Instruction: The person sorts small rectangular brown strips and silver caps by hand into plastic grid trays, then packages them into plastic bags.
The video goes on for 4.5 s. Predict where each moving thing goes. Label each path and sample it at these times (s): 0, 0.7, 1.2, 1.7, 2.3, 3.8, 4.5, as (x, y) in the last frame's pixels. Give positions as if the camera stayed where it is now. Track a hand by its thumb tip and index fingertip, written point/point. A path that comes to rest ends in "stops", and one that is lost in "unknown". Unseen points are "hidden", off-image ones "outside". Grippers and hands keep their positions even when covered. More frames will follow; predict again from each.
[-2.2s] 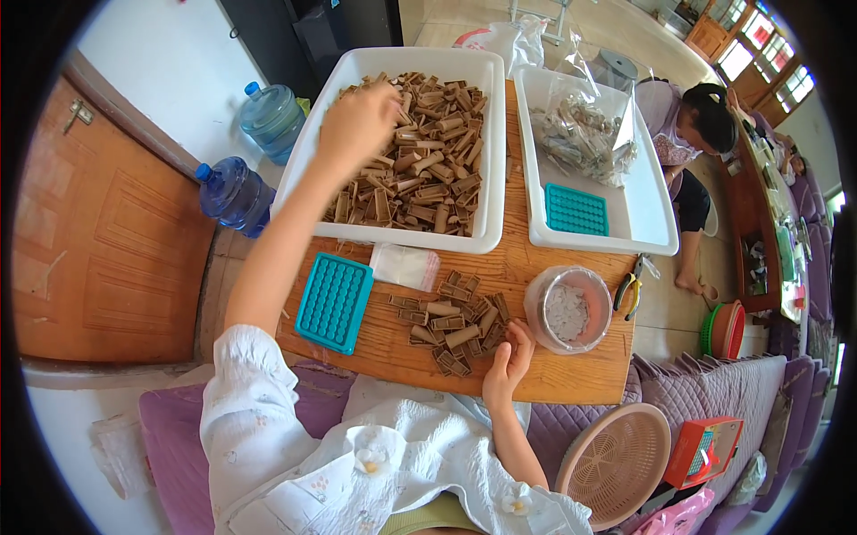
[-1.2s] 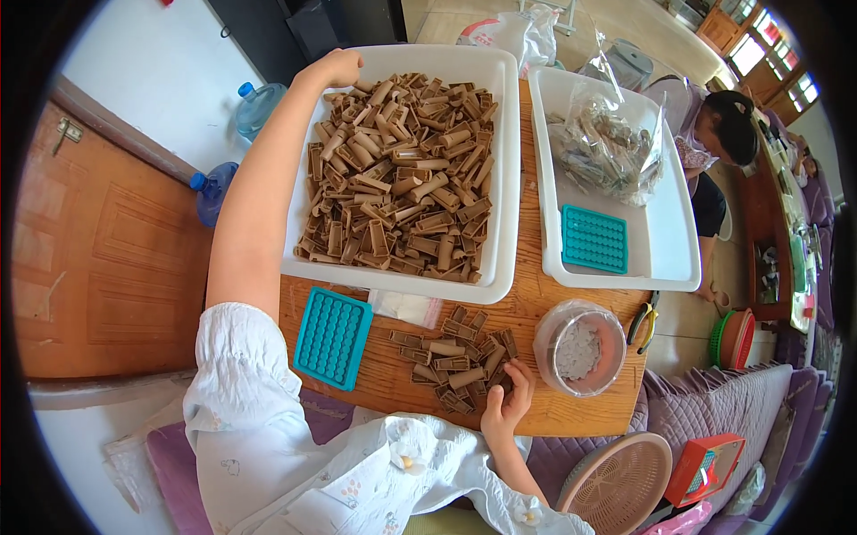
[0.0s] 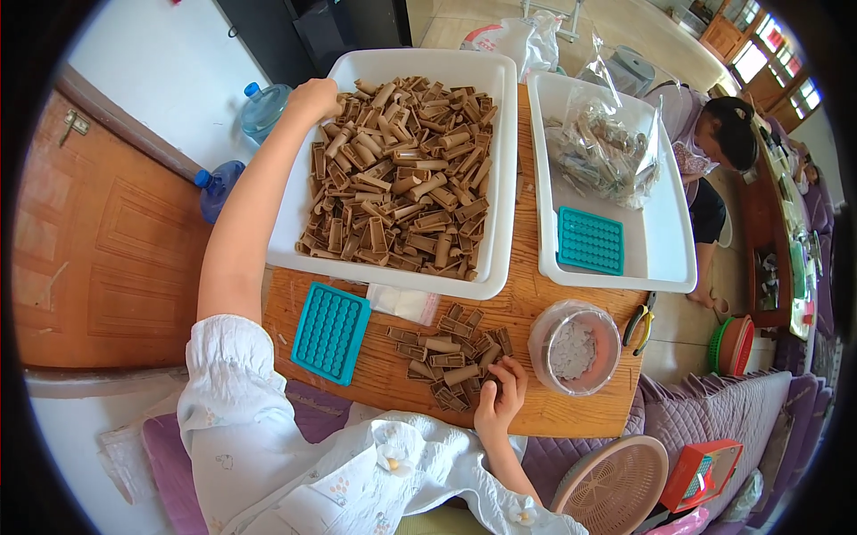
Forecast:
pink plastic colander basket: (611, 488) (611, 488) (599, 481) (610, 496) (585, 482) (534, 471) (539, 471)
handful of brown plastic strips: hidden hidden hidden (340, 104) (591, 486) (504, 471) hidden
left hand: (324, 110)/(324, 100) (349, 96)/(350, 83) (324, 97)/(322, 93) (349, 77)/(354, 74) (572, 509)/(593, 506) (455, 359)/(467, 350) outside/(567, 510)
right hand: (489, 379)/(492, 369) (496, 435)/(504, 430) (602, 528)/(617, 530) outside outside/(640, 521) (587, 515)/(610, 501) (586, 514)/(610, 499)

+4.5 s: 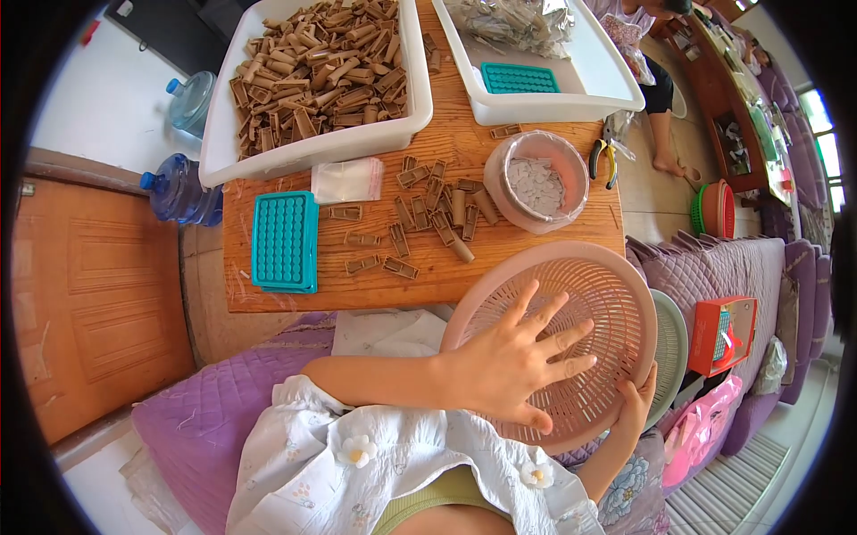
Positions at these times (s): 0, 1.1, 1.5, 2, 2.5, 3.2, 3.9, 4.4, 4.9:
pink plastic colander basket: (552, 345) (545, 334) (541, 331) stops
handful of brown plastic strips: (453, 214) (453, 214) (453, 214) (462, 217) (453, 209) (440, 186) hidden hidden hidden
left hand: (545, 421)/(596, 360) (456, 163)/(459, 150) (481, 253)/(488, 182) (479, 234)/(475, 203) (459, 220)/(457, 200) (452, 192)/(437, 178) (528, 391)/(562, 345) (426, 262)/(372, 210) (374, 229)/(373, 226)
right hand: (620, 381)/(640, 358) (613, 371)/(630, 348) (613, 369)/(631, 338) (614, 368)/(632, 337) (611, 367)/(628, 337) stops

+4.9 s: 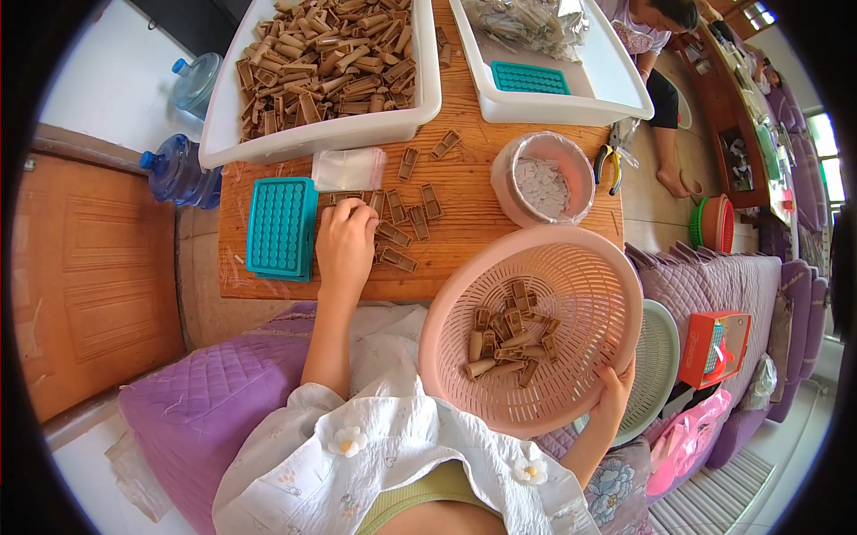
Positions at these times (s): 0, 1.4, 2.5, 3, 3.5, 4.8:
pink plastic colander basket: (532, 332) (520, 322) (521, 325) (520, 324) (522, 324) (506, 312)
handful of brown plastic strips: (364, 230) (399, 238) hidden hidden hidden hidden
handful of brown plastic strips: (414, 211) (414, 211) (414, 211) (422, 237) (439, 292) hidden
left hand: (371, 220)/(370, 217) (400, 231)/(392, 223) (449, 247)/(450, 203) (443, 241)/(437, 222) (483, 316)/(459, 279) (542, 334)/(548, 311)
right hand: (602, 368)/(619, 338) (599, 364)/(614, 335) (598, 363)/(616, 333) (597, 364)/(613, 334) (597, 363)/(611, 335) (590, 343)/(606, 314)

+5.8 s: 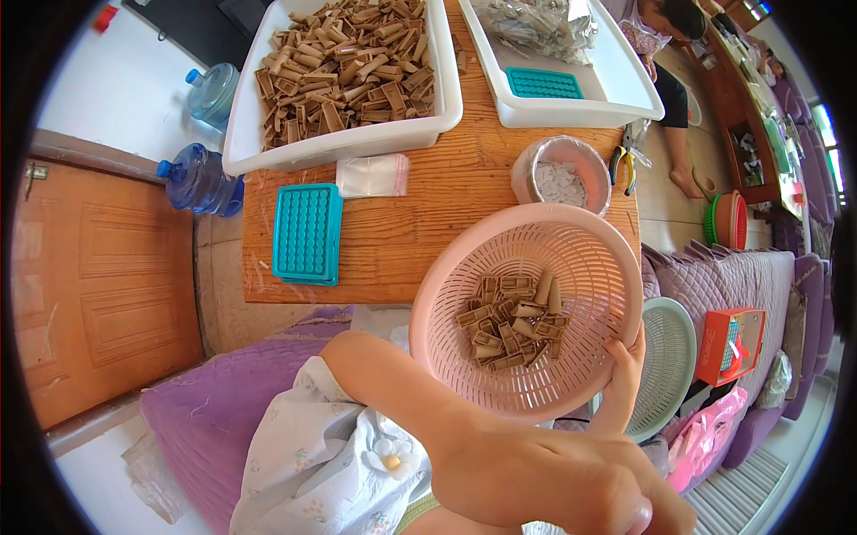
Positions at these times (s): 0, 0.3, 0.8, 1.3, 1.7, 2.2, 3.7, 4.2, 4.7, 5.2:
handful of brown plastic strips: hidden hidden hidden hidden hidden hidden (343, 79) (379, 46) (345, 40) (478, 110)
left hand: (685, 518)/outside outside (677, 512)/outside (574, 267)/(584, 298) (355, 66)/(359, 61) (366, 28)/(363, 29) (343, 89)/(355, 87) (398, 54)/(374, 44) (362, 21)/(359, 22) (520, 95)/(509, 108)

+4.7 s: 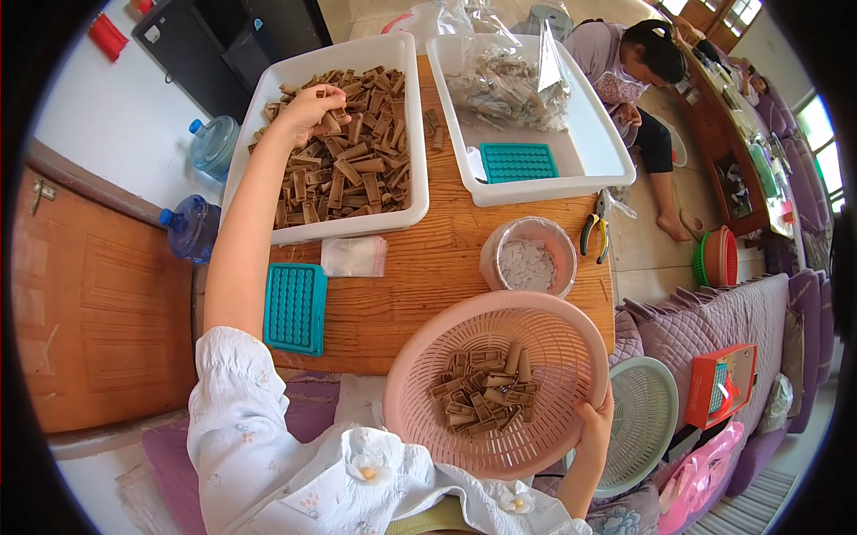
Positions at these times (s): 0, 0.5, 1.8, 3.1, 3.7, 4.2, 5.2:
handful of brown plastic strips: (329, 118) (431, 215) hidden hidden hidden hidden hidden
left hand: (344, 98)/(342, 99) (467, 199)/(461, 208) (267, 158)/(257, 155) (311, 149)/(301, 135) (322, 150)/(327, 139) (325, 151)/(325, 140) (367, 144)/(385, 138)

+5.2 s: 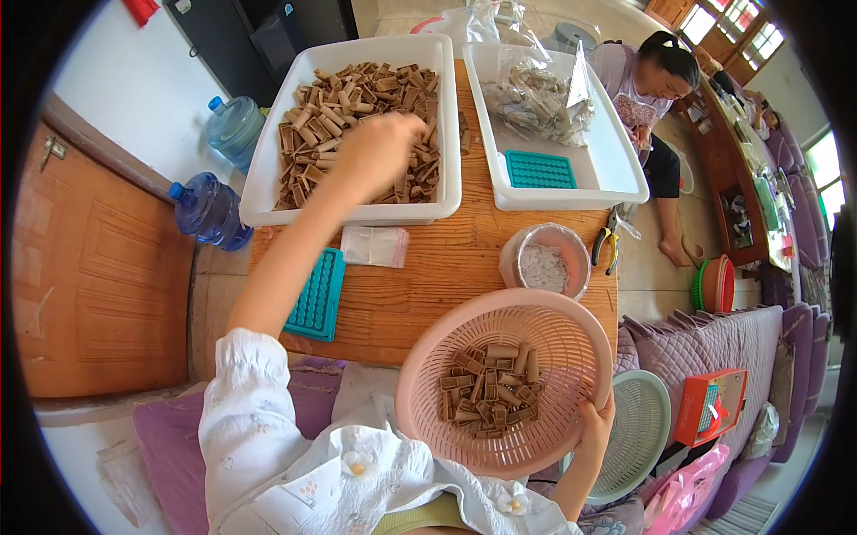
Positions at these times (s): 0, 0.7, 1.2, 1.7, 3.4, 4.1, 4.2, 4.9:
pink plastic colander basket: (505, 383) (503, 382) (505, 381) (504, 382) (534, 385) (507, 380) stops
left hand: (402, 136)/(418, 133) (346, 104)/(355, 96) (344, 145)/(347, 128) (353, 156)/(350, 148) (379, 185)/(374, 175) (376, 195)/(372, 181) (378, 196)/(373, 184) (371, 194)/(366, 184)
right hand: (583, 400)/(595, 375) (582, 400)/(594, 374) (582, 399)/(594, 374) (582, 399)/(595, 372) (616, 410)/(629, 386) (585, 399)/(595, 380) (583, 399)/(593, 380) (583, 395)/(592, 373)

